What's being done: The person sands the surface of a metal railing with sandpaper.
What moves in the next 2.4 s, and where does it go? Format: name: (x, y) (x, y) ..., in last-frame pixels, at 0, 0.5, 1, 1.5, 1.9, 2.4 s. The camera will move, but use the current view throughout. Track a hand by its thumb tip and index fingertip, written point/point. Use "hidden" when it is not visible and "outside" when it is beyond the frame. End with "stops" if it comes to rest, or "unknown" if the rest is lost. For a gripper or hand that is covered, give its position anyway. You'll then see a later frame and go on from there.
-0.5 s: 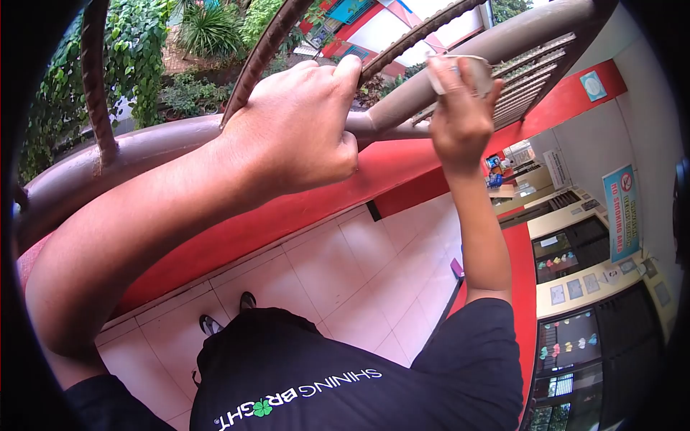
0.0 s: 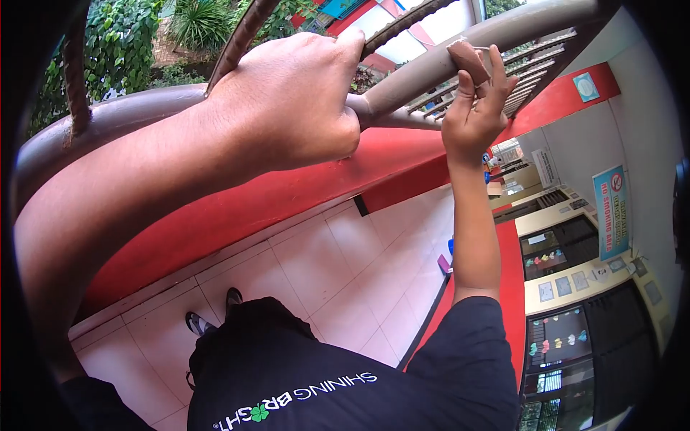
folded piece of sandpaper: (469, 61) (457, 66) (436, 40) (427, 33) (398, 61) (386, 113)
left hand: (327, 100)/(339, 47) (329, 98)/(342, 50) (327, 105)/(330, 64) (332, 101)/(324, 66) (332, 99)/(325, 68) (319, 85)/(339, 32)
right hand: (434, 84)/(428, 57) (431, 86)/(460, 55) (415, 70)/(406, 36) (415, 58)/(410, 33) (404, 80)/(392, 63) (399, 114)/(380, 99)

